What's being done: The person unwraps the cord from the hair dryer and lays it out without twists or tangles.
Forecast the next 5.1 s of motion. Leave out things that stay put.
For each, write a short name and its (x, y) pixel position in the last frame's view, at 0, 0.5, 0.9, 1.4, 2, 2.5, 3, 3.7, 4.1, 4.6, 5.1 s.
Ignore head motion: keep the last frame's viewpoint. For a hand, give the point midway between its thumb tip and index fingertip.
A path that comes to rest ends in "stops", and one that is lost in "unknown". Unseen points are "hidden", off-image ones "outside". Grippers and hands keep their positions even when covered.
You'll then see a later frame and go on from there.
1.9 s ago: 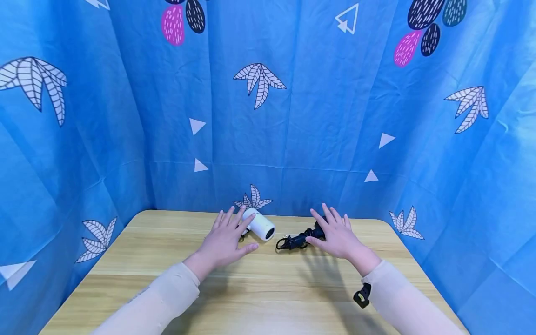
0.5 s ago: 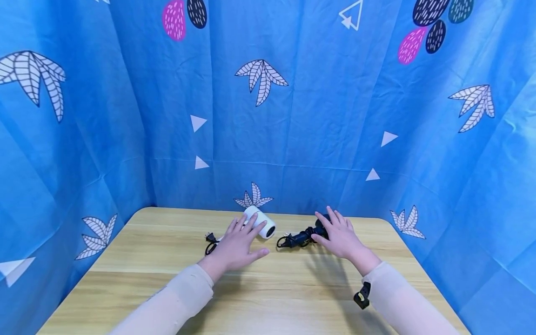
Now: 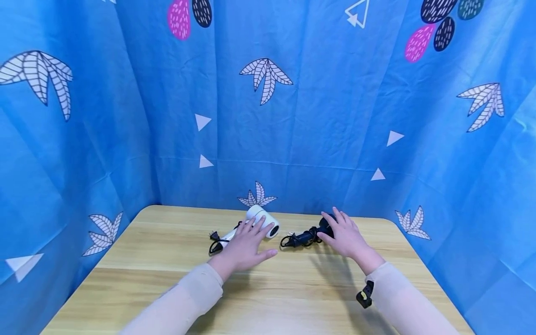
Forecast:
right hand: (317, 223) (319, 222) (320, 221) (323, 222) (324, 221) (324, 220) (327, 220) (330, 223) (329, 226) (329, 231) (328, 236)

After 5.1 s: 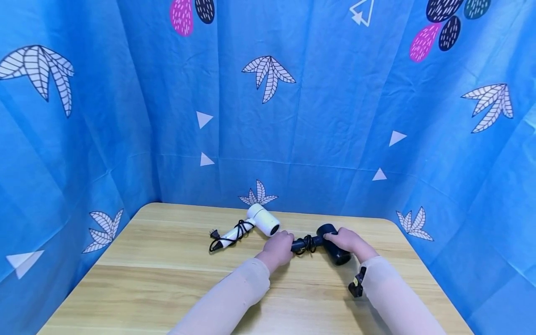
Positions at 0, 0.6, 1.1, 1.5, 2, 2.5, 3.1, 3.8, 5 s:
black hair dryer with cord: (320, 240) (319, 244) (316, 246) (316, 247) (314, 245) (311, 241) (310, 236) (309, 232) (311, 228)
left hand: (289, 249) (289, 254) (291, 255) (287, 256) (285, 254) (283, 249) (280, 242) (278, 236) (279, 231)
right hand: (329, 236) (327, 244) (324, 246) (323, 247) (321, 246) (319, 242) (316, 237) (315, 230) (317, 226)

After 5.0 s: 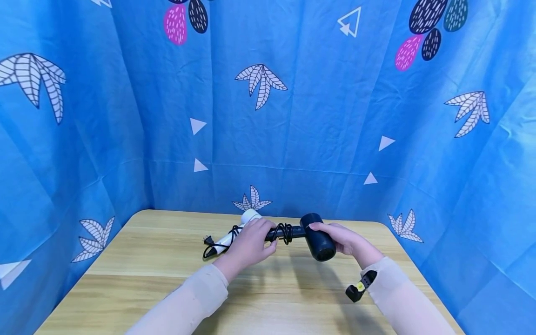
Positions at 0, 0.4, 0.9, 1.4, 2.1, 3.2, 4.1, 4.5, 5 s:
left hand: (273, 235) (272, 233) (269, 232) (268, 233) (267, 234) (267, 236) (263, 236) (262, 234) (260, 233)

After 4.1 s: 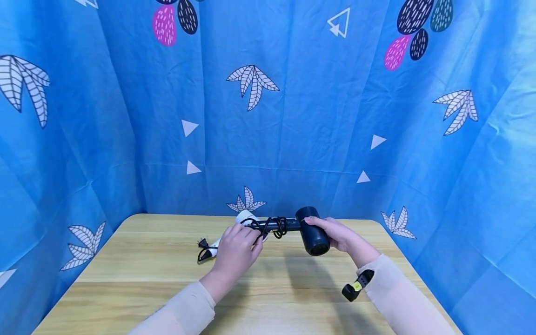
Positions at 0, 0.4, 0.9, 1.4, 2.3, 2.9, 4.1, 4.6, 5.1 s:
left hand: (257, 238) (256, 235) (254, 234) (252, 231) (245, 224) (240, 228) (239, 246) (240, 250) (238, 251)

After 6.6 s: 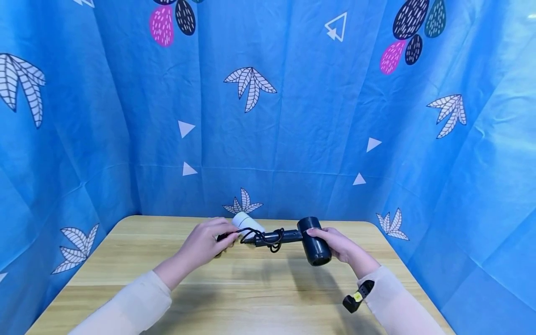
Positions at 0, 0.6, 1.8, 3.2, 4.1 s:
left hand: (235, 235) (230, 225) (223, 228) (218, 257) (218, 265)

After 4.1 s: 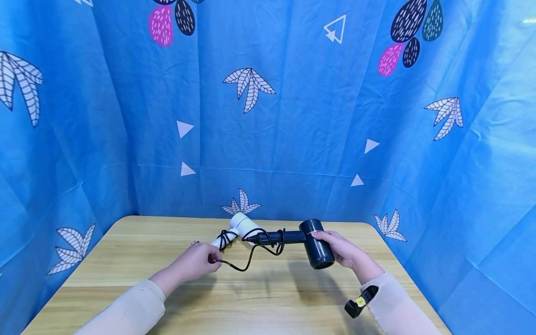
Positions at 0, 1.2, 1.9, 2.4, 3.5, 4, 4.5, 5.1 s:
left hand: (216, 266) (222, 271) (228, 269) (231, 262) (229, 243) (230, 232) (234, 222) (231, 219)

